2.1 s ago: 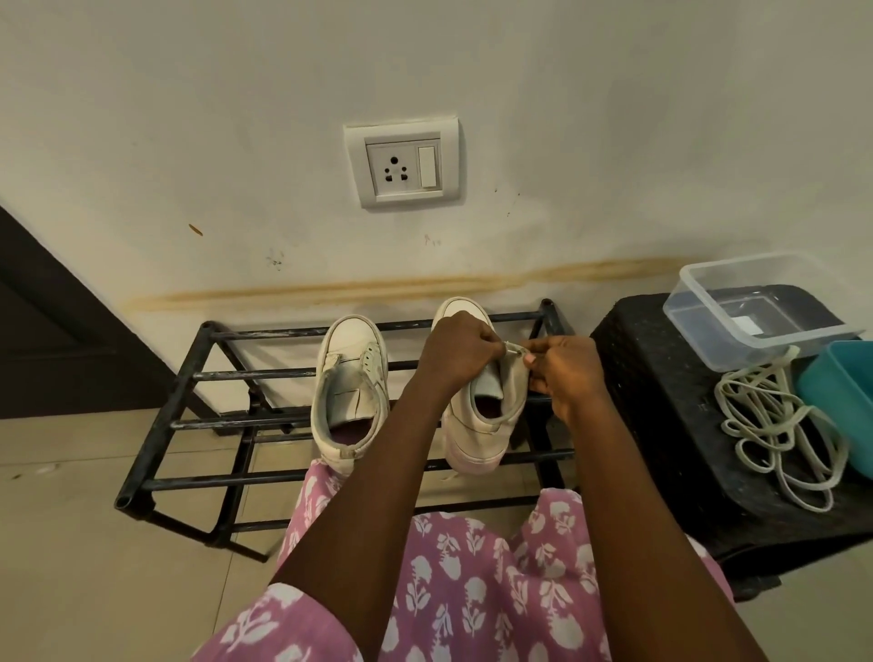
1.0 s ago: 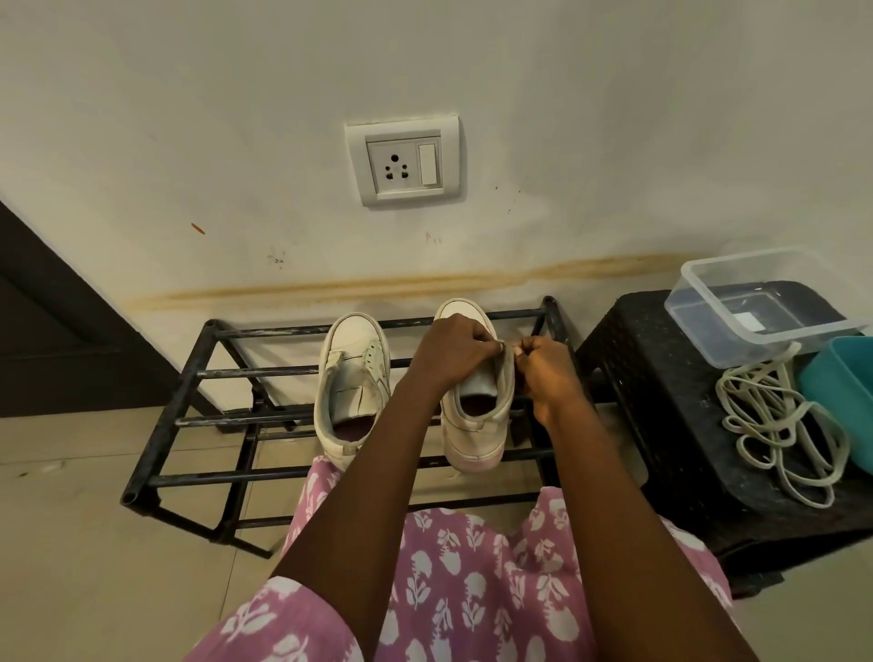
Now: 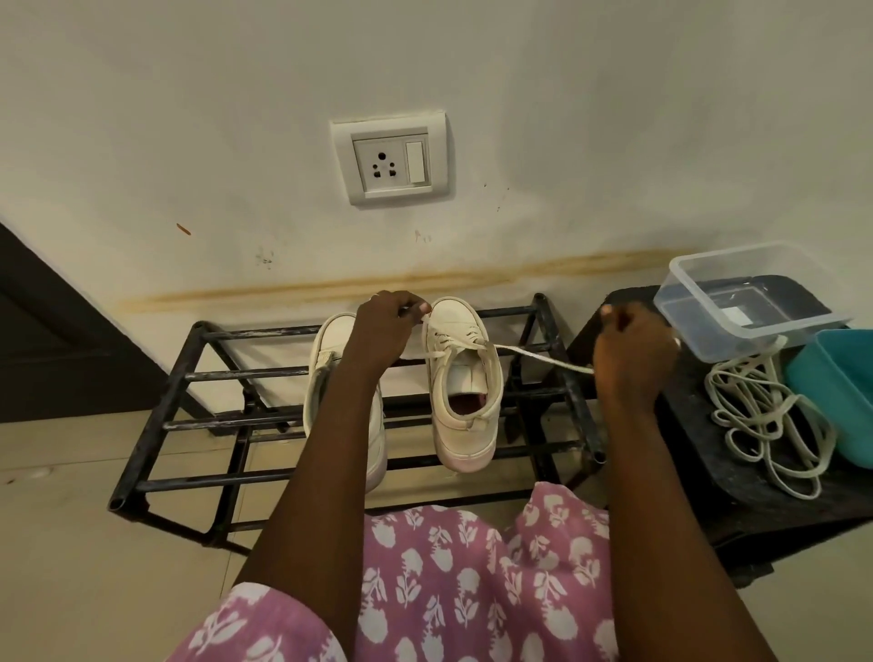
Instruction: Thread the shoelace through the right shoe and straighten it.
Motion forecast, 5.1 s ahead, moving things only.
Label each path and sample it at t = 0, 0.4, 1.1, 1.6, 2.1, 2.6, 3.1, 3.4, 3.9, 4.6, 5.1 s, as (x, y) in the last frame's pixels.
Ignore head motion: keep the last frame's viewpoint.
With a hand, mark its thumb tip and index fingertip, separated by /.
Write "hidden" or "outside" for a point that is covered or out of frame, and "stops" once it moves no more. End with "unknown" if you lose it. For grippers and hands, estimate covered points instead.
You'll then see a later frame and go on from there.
white shoelace: (496, 347) (488, 346) (491, 345) (479, 343) (488, 346) (483, 347) (485, 346) (486, 347) (488, 345) (489, 357) (505, 327)
left hand: (422, 303)/(427, 306) (426, 285)/(439, 290) (430, 328)/(462, 303) (403, 336)/(430, 320) (440, 353)/(452, 340) (453, 354)/(455, 347) (454, 342)/(466, 336) (459, 336)/(462, 343) (476, 331)/(485, 327) (471, 339)/(476, 338) (473, 318)/(486, 315)
right hand: (620, 309)/(621, 313) (505, 347)/(501, 340) (580, 372)/(592, 374) (507, 353)/(502, 345) (561, 371)/(567, 372) (499, 349)/(491, 342) (509, 350)/(500, 341) (517, 343)/(502, 361) (510, 377)/(507, 388) (499, 363)/(491, 363) (529, 308)/(520, 300)

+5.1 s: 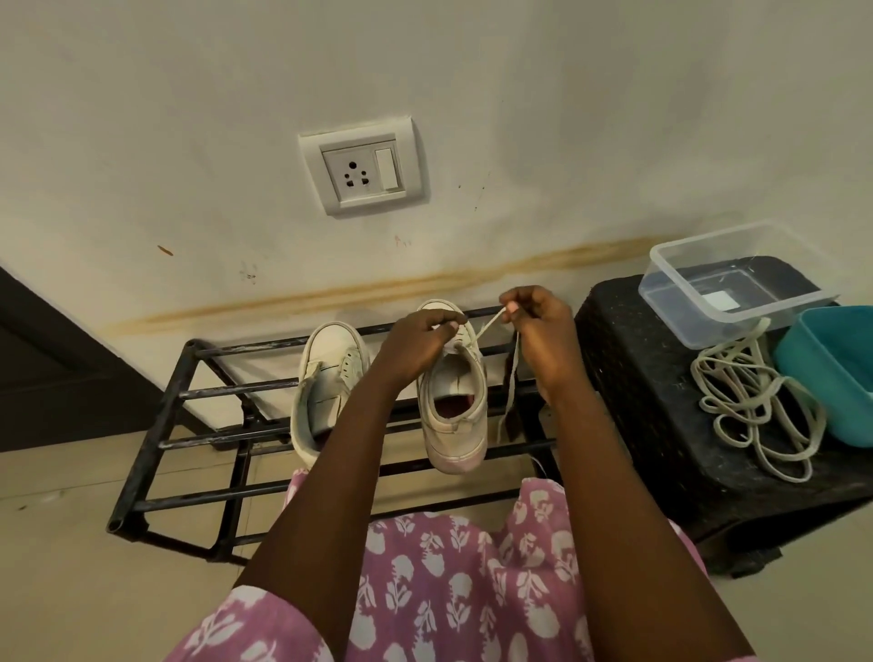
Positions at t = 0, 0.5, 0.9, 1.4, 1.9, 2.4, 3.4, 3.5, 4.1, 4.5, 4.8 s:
white sneaker: (452, 388) (482, 408) (482, 408) (482, 408) (482, 408) (482, 408) (447, 394) (445, 394) (434, 395) stops
white shoelace: (487, 326) (505, 339) (524, 324) (566, 273) (555, 273) (556, 265) (436, 346) (431, 349) stops
left hand: (455, 319)/(469, 316) (503, 302)/(506, 313) (512, 338)/(511, 338) (572, 317)/(556, 298) (553, 301)/(545, 306) (530, 353)/(512, 348) (437, 349)/(420, 385) (426, 350)/(415, 379) (407, 362)/(412, 358) (418, 359)/(421, 364) (418, 364)/(422, 360)
right hand: (509, 306)/(499, 298) (537, 304)/(532, 317) (528, 296)/(523, 290) (568, 198)/(575, 192) (563, 196)/(563, 192) (588, 128)/(577, 121) (449, 341)/(444, 334) (452, 347)/(444, 338) (436, 349)/(436, 347) stops

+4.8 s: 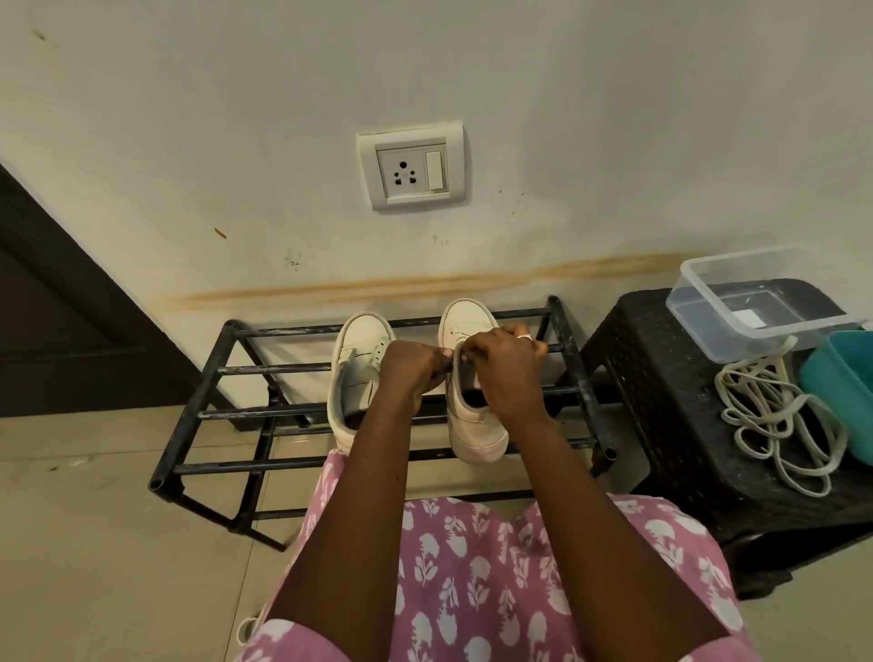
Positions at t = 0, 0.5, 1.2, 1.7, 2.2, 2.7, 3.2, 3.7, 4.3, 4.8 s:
white shoelace: (457, 343) (464, 343) (439, 345) (453, 350) (458, 347) (456, 346) (463, 343) stops
left hand: (447, 357)/(452, 353) (397, 319)/(408, 316) (318, 311)/(311, 307) (405, 326)/(401, 313) (403, 344)/(408, 350) (360, 336)/(371, 318) (453, 340)/(450, 341) (405, 343)/(424, 316) (462, 349)/(464, 365) (451, 349)/(462, 357)
right hand: (471, 346)/(463, 343) (490, 342)/(495, 333) (490, 360)/(514, 351) (490, 360)/(512, 356) (492, 358)/(514, 355) (491, 359)/(511, 357) (490, 350)/(479, 327) (489, 343)/(506, 351) (519, 342)/(523, 364) (495, 340)/(500, 338)

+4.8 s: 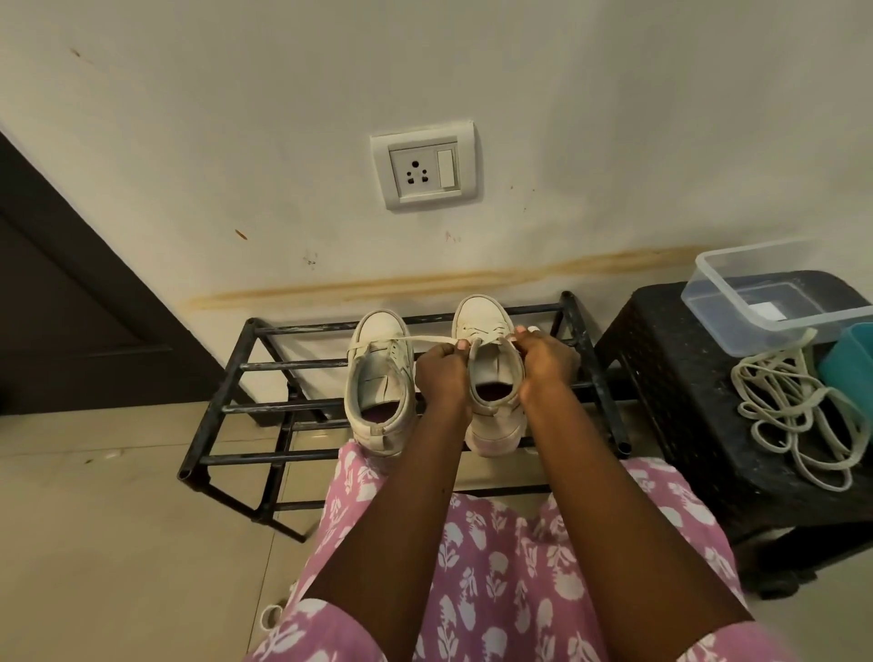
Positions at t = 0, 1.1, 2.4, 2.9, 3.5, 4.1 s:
white shoelace: (477, 337) (486, 329) (517, 42) (543, 32) (547, 43) (489, 329)
left hand: (464, 344)/(474, 352) (442, 267)/(453, 271) outside outside outside (458, 204)/(452, 227)
right hand: (507, 335)/(512, 333) (517, 279)/(517, 276) outside outside outside (547, 231)/(542, 234)

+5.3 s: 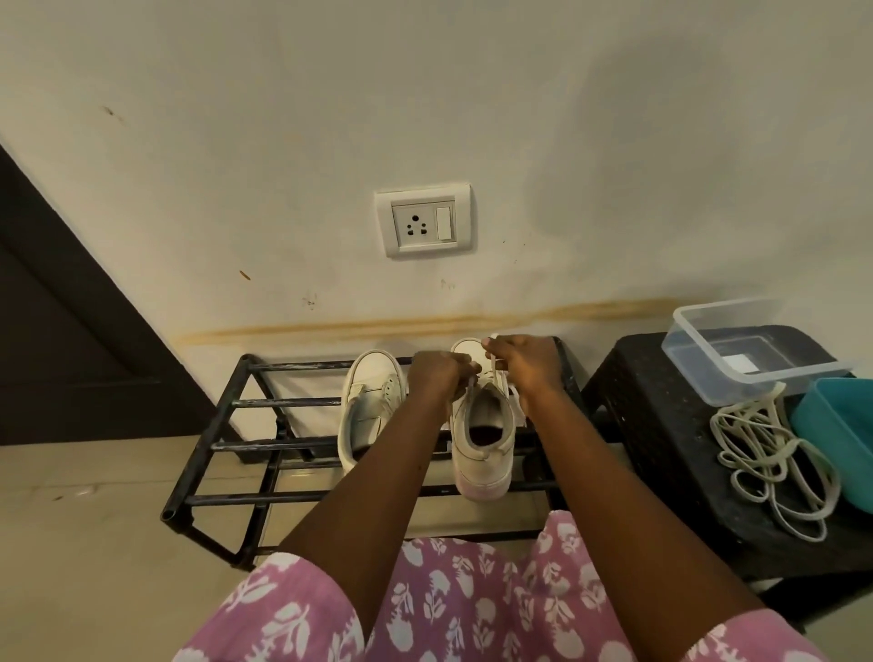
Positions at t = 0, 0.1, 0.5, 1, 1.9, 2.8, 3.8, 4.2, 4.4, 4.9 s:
white shoelace: (487, 371) (491, 360) (483, 355) (483, 370) (485, 371) (472, 362) (484, 377) (479, 382) (478, 386) (493, 387)
left hand: (476, 374)/(478, 367) (482, 368)/(485, 362) (486, 355)/(491, 361) (480, 357)/(459, 341) (462, 303)/(484, 317) (448, 286)/(434, 303) (477, 381)/(471, 377) (451, 382)/(446, 381) (431, 390)/(432, 393) (432, 400)/(429, 400)
right hand: (481, 341)/(487, 342) (474, 332)/(479, 329) (483, 326)/(472, 341) (483, 367)/(487, 357) (497, 370)/(480, 372) (510, 378)/(501, 388) (496, 362)/(489, 363) (514, 364)/(506, 365) (526, 369)/(523, 372) (559, 392)/(574, 401)

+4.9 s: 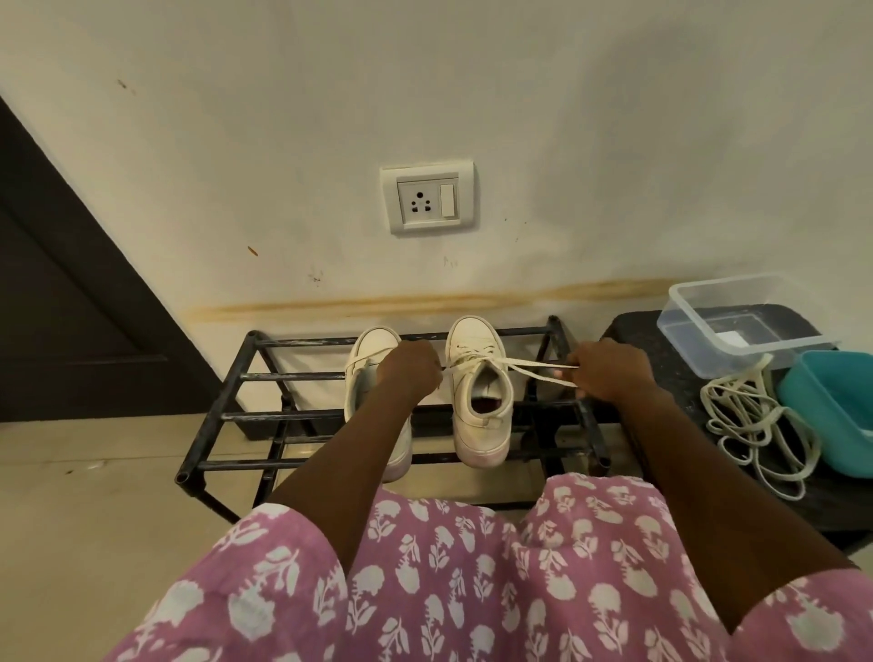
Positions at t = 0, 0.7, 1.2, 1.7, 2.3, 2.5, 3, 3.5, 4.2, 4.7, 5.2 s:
white shoelace: (494, 360) (494, 360) (484, 359) (486, 353) (486, 339) (484, 340) (484, 336) (483, 332) (484, 344) stops
left hand: (434, 372)/(432, 373) (466, 353)/(464, 353) (468, 358)/(464, 361) (464, 319)/(477, 342) (481, 329)/(494, 327) (483, 324)/(495, 318) (476, 322)/(487, 336) (474, 323)/(488, 320) (476, 326)/(457, 299) (484, 344)/(484, 324) (469, 331)/(481, 330)
right hand: (557, 364)/(571, 374) (522, 351)/(513, 345) (516, 355)/(513, 355) (514, 354)/(507, 365) (474, 315)/(472, 308) (473, 315)/(470, 308) (485, 332)/(484, 317) (500, 327)/(504, 317) (485, 328)/(485, 325) (499, 342)/(482, 347) (506, 333)/(496, 335)

